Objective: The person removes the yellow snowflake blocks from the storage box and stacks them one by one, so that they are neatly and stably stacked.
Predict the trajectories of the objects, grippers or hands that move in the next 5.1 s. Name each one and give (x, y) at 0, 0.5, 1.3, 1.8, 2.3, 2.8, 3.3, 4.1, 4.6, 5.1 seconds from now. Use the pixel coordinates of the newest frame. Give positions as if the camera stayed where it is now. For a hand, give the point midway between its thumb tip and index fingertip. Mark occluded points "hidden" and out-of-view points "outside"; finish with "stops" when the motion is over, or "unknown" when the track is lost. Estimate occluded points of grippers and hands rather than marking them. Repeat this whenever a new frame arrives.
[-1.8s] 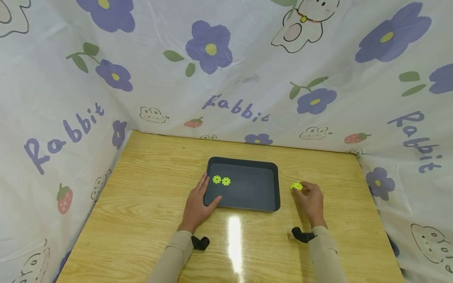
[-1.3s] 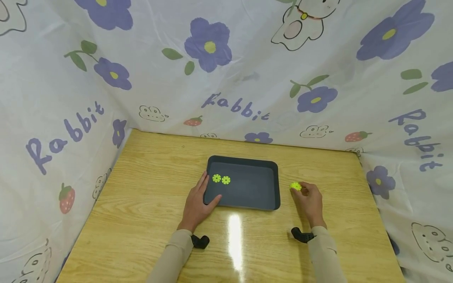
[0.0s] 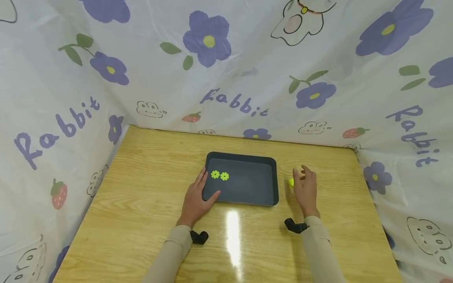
yellow snowflake block: (224, 176) (224, 176) (224, 176) (224, 176) (226, 179) (237, 179) (268, 170) (299, 181) (295, 180) (294, 181)
right hand: (289, 166) (237, 163) (217, 176) (217, 176) (219, 178) (229, 179) (259, 170) (290, 179) stops

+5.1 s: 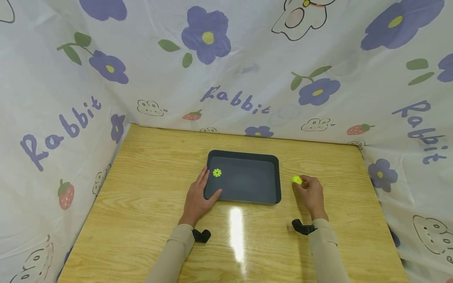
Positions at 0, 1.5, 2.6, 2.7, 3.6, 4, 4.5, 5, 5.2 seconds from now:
yellow snowflake block: (217, 172) (217, 174) (217, 177) (217, 178) (230, 179) (258, 169) (297, 173) (301, 181) (299, 180)
right hand: (289, 178) (211, 172) (209, 176) (209, 177) (223, 178) (250, 169) (288, 171) (293, 180) (291, 179)

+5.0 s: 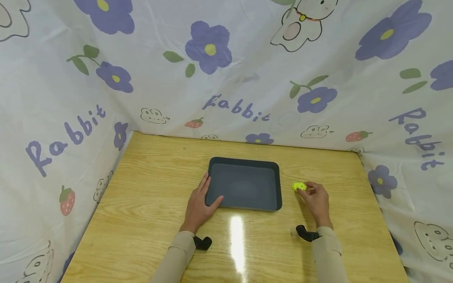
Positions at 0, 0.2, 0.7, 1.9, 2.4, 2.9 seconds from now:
right hand: (293, 185) (291, 185) (290, 185) (285, 186) (286, 176) (268, 179)

